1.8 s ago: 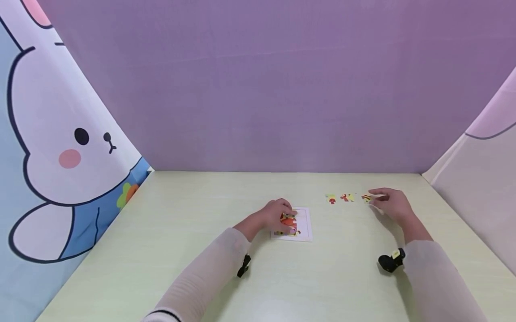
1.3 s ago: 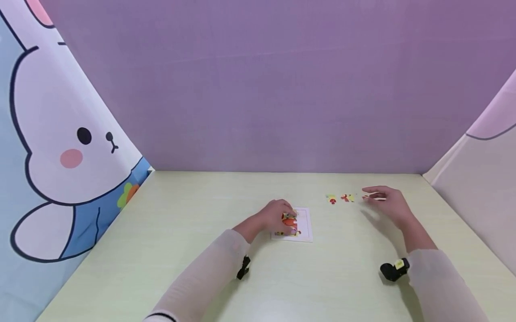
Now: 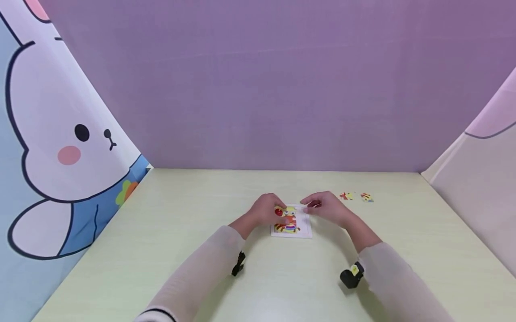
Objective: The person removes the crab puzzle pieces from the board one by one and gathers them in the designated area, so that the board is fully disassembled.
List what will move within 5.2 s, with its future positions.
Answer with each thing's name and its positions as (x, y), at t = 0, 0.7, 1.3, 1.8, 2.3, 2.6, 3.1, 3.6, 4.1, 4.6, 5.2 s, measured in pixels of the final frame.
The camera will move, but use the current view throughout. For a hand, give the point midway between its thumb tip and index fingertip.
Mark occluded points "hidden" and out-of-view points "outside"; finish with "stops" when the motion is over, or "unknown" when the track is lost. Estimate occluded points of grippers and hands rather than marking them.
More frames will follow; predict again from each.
right hand: (302, 207) (296, 214) (295, 214) (295, 212) (293, 211) (293, 212) (293, 210) stops

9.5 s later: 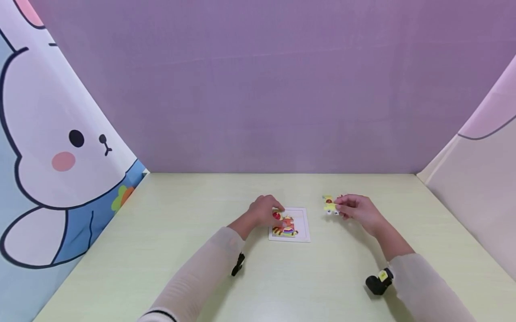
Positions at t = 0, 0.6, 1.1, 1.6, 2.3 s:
right hand: (334, 206) (333, 210) (333, 211) (333, 208) (317, 207)

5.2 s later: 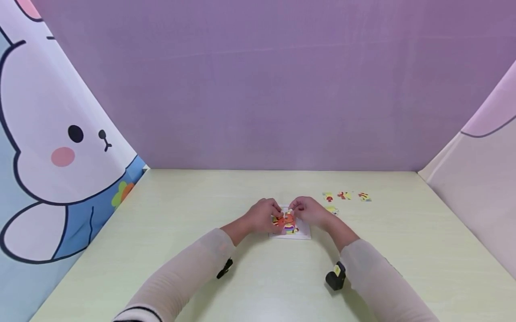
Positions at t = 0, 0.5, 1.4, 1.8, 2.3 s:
orange crab body puzzle piece: (289, 218) (289, 218) (299, 215) (305, 216) (316, 213)
right hand: (291, 212) (290, 212) (297, 210) (304, 210) (316, 208)

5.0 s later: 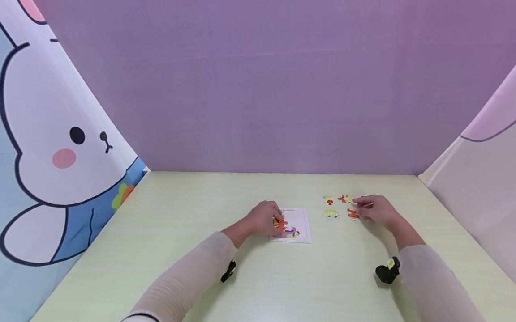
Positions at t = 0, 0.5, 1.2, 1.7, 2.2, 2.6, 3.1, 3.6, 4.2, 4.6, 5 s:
puzzle piece with purple and green stripes: (291, 233) (291, 233) (291, 233) (291, 233) (291, 233) (291, 233) (288, 233) (289, 232) (294, 231) (303, 229) (316, 226)
right hand: (353, 208) (350, 204) (341, 206) (323, 214) (303, 223) (291, 232) (287, 234) (287, 233) (292, 233) (303, 230) (315, 229)

